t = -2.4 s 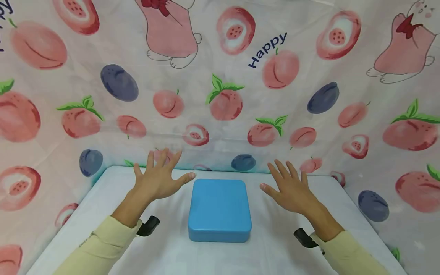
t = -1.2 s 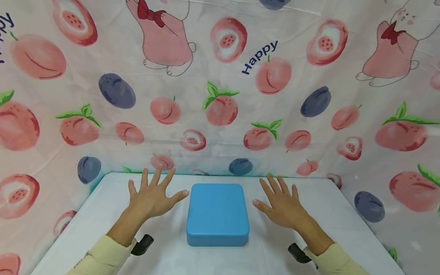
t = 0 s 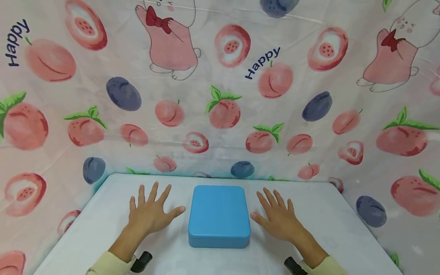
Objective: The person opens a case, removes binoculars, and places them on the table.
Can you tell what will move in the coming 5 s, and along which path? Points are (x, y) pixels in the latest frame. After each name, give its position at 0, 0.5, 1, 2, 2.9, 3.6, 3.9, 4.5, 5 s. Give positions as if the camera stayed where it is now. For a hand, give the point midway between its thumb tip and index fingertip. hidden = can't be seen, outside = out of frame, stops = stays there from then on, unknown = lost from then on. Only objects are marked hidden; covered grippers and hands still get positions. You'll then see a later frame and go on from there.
left hand: (179, 196) (183, 202) (189, 201) (196, 198) (198, 205) (199, 205) (200, 205) (197, 203) (196, 202)
right hand: (256, 202) (254, 205) (251, 203) (244, 202) (244, 206) (243, 208) stops

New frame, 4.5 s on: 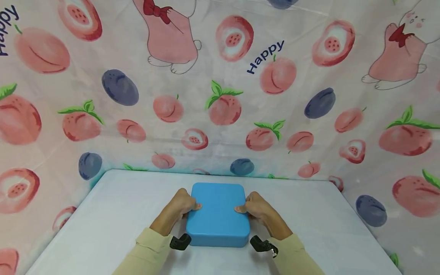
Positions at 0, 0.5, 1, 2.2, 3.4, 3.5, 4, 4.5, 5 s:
blue square case lid: (218, 209) (216, 209) (218, 207) (203, 204) (177, 205) (175, 205) (164, 206) (157, 208) (152, 208)
left hand: (195, 201) (195, 200) (196, 201) (179, 193) (154, 194) (152, 194) (141, 195) (131, 197) (125, 199)
right hand: (243, 207) (240, 207) (242, 204) (231, 201) (209, 199) (207, 199) (197, 202) (189, 203) (184, 204)

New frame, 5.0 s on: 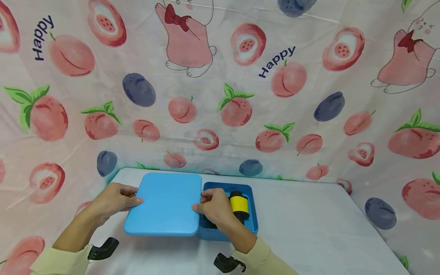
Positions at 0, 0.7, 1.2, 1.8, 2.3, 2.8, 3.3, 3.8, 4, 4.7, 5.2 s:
blue square case lid: (167, 203) (158, 205) (152, 207) (149, 209) (146, 212) (145, 214) (143, 217) stops
left hand: (142, 194) (134, 196) (130, 198) (127, 199) (125, 203) (124, 205) (123, 207) stops
right hand: (197, 200) (189, 201) (184, 204) (179, 206) (175, 208) (173, 211) (173, 214) (171, 216) (171, 217) (170, 220) (170, 220)

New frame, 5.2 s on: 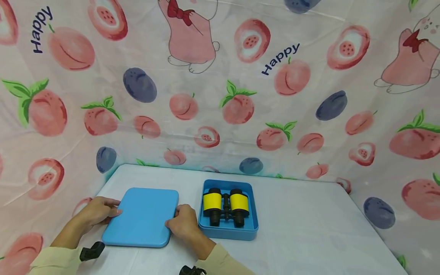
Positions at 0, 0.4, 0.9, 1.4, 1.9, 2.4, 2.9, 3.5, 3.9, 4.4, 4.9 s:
left hand: (123, 207) (123, 206) (121, 204) (147, 197) (182, 195) (211, 195) (210, 194) (204, 204) stops
right hand: (170, 218) (170, 218) (172, 210) (180, 205) (206, 200) (226, 198) (228, 199) (222, 204) stops

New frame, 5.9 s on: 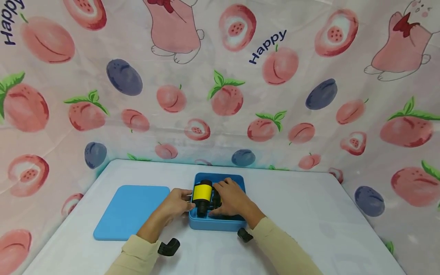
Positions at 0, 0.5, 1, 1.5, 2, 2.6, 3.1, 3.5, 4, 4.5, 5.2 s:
yellow and black binoculars: (215, 198) (217, 197) (219, 193) (222, 190) (229, 189) (235, 186) (241, 185) (246, 186) (253, 186) (260, 186) (265, 187)
right hand: (212, 199) (213, 197) (215, 194) (219, 191) (225, 189) (231, 186) (237, 185) (241, 185) (249, 185) (256, 186) (261, 187)

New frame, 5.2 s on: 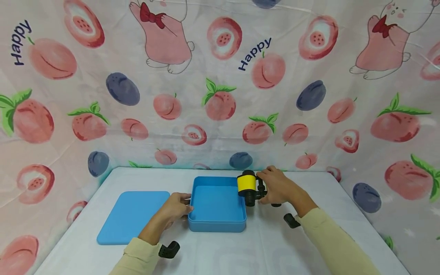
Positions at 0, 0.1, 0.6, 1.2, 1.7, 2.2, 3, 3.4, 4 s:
yellow and black binoculars: (261, 187) (261, 187) (262, 188) (267, 188) (274, 189) (276, 189) (278, 193) (278, 196) (279, 197)
right hand: (257, 187) (258, 187) (259, 188) (265, 188) (271, 189) (273, 189) (275, 193) (275, 195) (275, 197)

